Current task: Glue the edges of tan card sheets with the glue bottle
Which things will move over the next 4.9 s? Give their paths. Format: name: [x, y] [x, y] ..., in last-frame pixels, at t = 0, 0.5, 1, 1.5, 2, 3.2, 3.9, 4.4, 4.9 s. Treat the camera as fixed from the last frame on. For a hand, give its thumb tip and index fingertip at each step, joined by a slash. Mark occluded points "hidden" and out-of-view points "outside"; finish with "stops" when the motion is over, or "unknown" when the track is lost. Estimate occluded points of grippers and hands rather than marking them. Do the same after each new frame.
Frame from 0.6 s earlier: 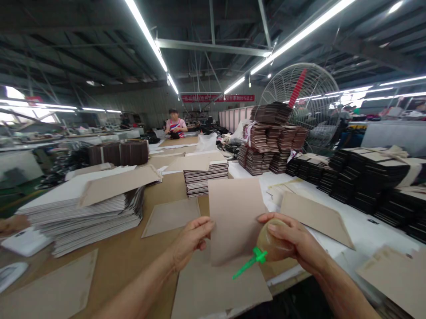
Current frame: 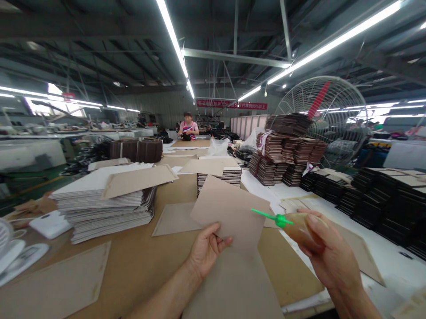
glue bottle with green nozzle: [301, 230] [234, 214] [228, 216] [219, 226] [230, 218] [244, 207] [253, 197] [255, 198] [259, 196]
tan card sheet: [230, 213] [222, 205] [221, 205] [223, 208] [224, 210] [229, 218] stops
left hand: [222, 224]/[222, 220] [219, 222]/[225, 221] [219, 223]/[229, 226] [221, 225]/[229, 226] [221, 224]/[229, 223] [224, 227]/[230, 227] [227, 227]/[231, 234] stops
right hand: [307, 215]/[300, 211] [236, 209]/[237, 200] [228, 214]/[229, 203] [222, 221]/[221, 210] [231, 214]/[231, 204] [247, 202]/[247, 192] [254, 194]/[256, 183] [256, 195]/[258, 185] [260, 193]/[261, 183]

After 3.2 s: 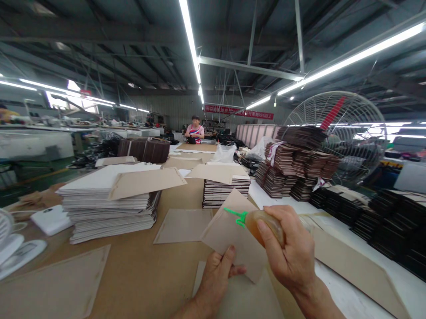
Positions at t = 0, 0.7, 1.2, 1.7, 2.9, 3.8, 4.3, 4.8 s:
glue bottle with green nozzle: [263, 227] [273, 217] [276, 217] [280, 216] [296, 222] [310, 236] [312, 234] [314, 240]
left hand: [234, 244]/[238, 244] [238, 245]/[240, 253] [238, 245]/[240, 252] [238, 247]/[240, 253] [237, 248]/[240, 250] [237, 250]/[242, 257] stops
right hand: [266, 221]/[267, 209] [275, 213]/[278, 201] [277, 214]/[280, 203] [281, 212]/[284, 201] [296, 219]/[298, 209] [307, 230]/[309, 221] [313, 231]/[316, 221] [314, 236]/[316, 228]

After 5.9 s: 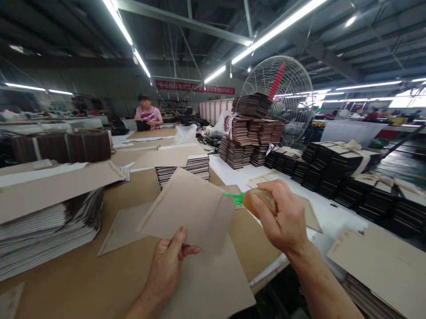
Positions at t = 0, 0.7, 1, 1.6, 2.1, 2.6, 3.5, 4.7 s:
glue bottle with green nozzle: [258, 203] [263, 206] [266, 209] [265, 207] [267, 213] [266, 217] [257, 241] [246, 259]
left hand: [188, 228]/[193, 238] [186, 226]/[188, 238] [185, 225]/[184, 235] [186, 225]/[187, 228] [183, 224]/[182, 237] [182, 224]/[182, 236] [180, 223]/[180, 227] [176, 221]/[177, 230]
right hand: [257, 200]/[260, 192] [262, 201]/[264, 194] [265, 205]/[266, 198] [264, 204]/[266, 196] [265, 207]/[266, 200] [264, 215]/[265, 206] [256, 233]/[255, 222] [249, 258]/[245, 241]

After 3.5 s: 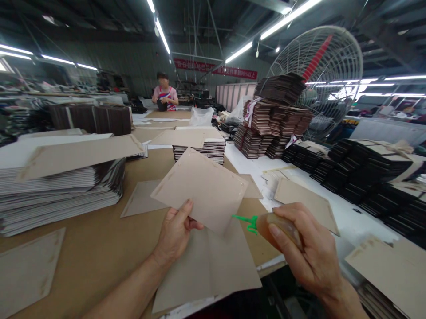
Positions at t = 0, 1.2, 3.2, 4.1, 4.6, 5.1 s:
glue bottle with green nozzle: [276, 231] [262, 246] hidden hidden [310, 249] [321, 263]
tan card sheet: [201, 189] [198, 187] [228, 166] [259, 164] stops
left hand: [195, 202]/[194, 205] [191, 199]/[191, 207] [225, 181]/[226, 180] [258, 162]/[256, 164] [255, 173]/[253, 174] [182, 305]/[195, 255]
right hand: [276, 223]/[276, 212] [264, 246]/[263, 229] unknown

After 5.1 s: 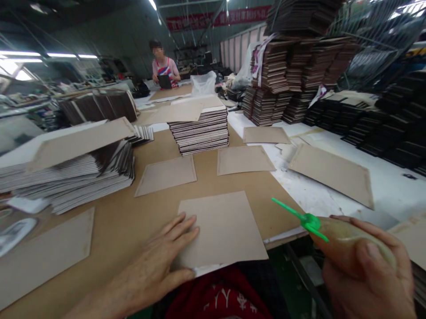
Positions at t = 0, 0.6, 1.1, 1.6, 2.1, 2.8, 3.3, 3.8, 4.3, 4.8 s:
glue bottle with green nozzle: [346, 245] [341, 256] [346, 263] [313, 214] [281, 221] [262, 201] [311, 212] [345, 200] [306, 207] [278, 189]
tan card sheet: [218, 230] [218, 229] [210, 227] [169, 192] [208, 199] [215, 160] [194, 156] [223, 170] [228, 203] [233, 154]
left hand: [190, 271]/[200, 230] [216, 281]/[211, 231] [215, 251]/[221, 234] [150, 153]/[155, 166] [183, 149]/[199, 160] [212, 184]/[218, 183] [196, 173]/[199, 172] [198, 172]/[204, 161] [206, 166]/[217, 166] [228, 184]/[236, 175]
right hand: [355, 243]/[357, 225] [353, 253]/[353, 232] [358, 255]/[360, 235] [330, 196]/[306, 184] [285, 199]/[266, 187] [275, 184]/[262, 173] [325, 198]/[307, 187] [362, 180]/[326, 170] [320, 184]/[285, 168] [295, 171]/[279, 153]

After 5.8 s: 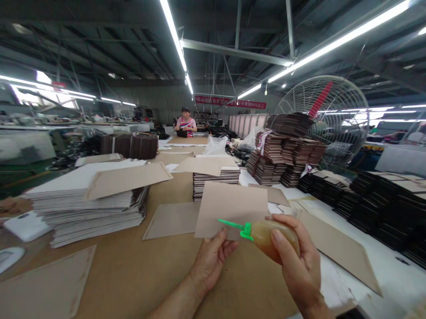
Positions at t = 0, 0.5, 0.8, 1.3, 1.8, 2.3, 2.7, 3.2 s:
glue bottle with green nozzle: [272, 239] [240, 230] [235, 236] [233, 243] [242, 231] [246, 229] [255, 222] [266, 208]
tan card sheet: [232, 211] [234, 209] [233, 209] [232, 211] [234, 212] [235, 213] [237, 224] [239, 225]
left hand: [226, 230]/[226, 224] [230, 232]/[231, 225] [232, 232]/[234, 226] [234, 233]/[235, 226] [234, 233]/[234, 226] [234, 235]/[235, 226] [237, 236]/[236, 226] [237, 238]/[234, 225]
right hand: [275, 232]/[275, 220] [241, 227]/[241, 214] [236, 234]/[235, 221] [234, 240]/[233, 227] [243, 229]/[244, 216] [247, 226]/[248, 213] [256, 218]/[257, 206] [266, 208]/[270, 195]

